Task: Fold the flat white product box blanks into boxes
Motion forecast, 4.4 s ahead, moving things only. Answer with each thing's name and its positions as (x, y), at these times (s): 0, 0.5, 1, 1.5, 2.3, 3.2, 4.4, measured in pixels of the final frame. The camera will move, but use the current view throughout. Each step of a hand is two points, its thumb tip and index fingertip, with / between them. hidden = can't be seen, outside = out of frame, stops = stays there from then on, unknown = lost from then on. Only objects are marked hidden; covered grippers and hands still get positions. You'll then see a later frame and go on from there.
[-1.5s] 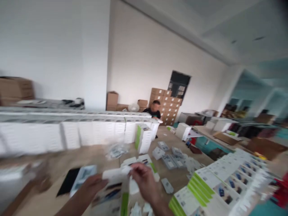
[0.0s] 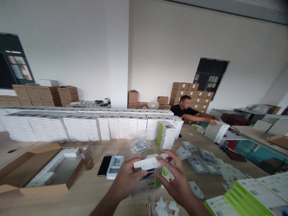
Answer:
white and green product box: (147, 176) (149, 178) (150, 181) (147, 195) (136, 200) (136, 205) (131, 214)
left hand: (148, 172)/(149, 167) (148, 175)/(150, 166) (147, 171)/(152, 165) (144, 172)/(147, 168) (134, 175)/(136, 164) (131, 173)/(131, 180) (132, 179)/(135, 177)
right hand: (160, 169)/(158, 160) (157, 171)/(155, 163) (156, 168)/(157, 165) (152, 167)/(152, 166) (142, 191)/(144, 186) (144, 190)/(142, 201) (151, 175)/(148, 174)

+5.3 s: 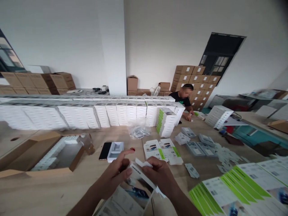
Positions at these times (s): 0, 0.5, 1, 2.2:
white and green product box: (130, 193) (126, 204) (128, 204) (129, 198)
left hand: (130, 169)/(132, 152) (130, 167)/(134, 163) (123, 174)/(128, 166) (132, 175)/(136, 168)
right hand: (143, 169)/(144, 172) (147, 171)/(141, 170) (142, 184)/(137, 166) (140, 168)/(139, 170)

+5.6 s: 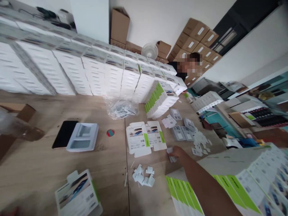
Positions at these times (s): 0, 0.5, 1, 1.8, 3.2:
white and green product box: (79, 196) (79, 196) (79, 196) (79, 196) (100, 188)
small white instruction leaflet: (171, 154) (165, 153) (155, 152) (127, 211) outside

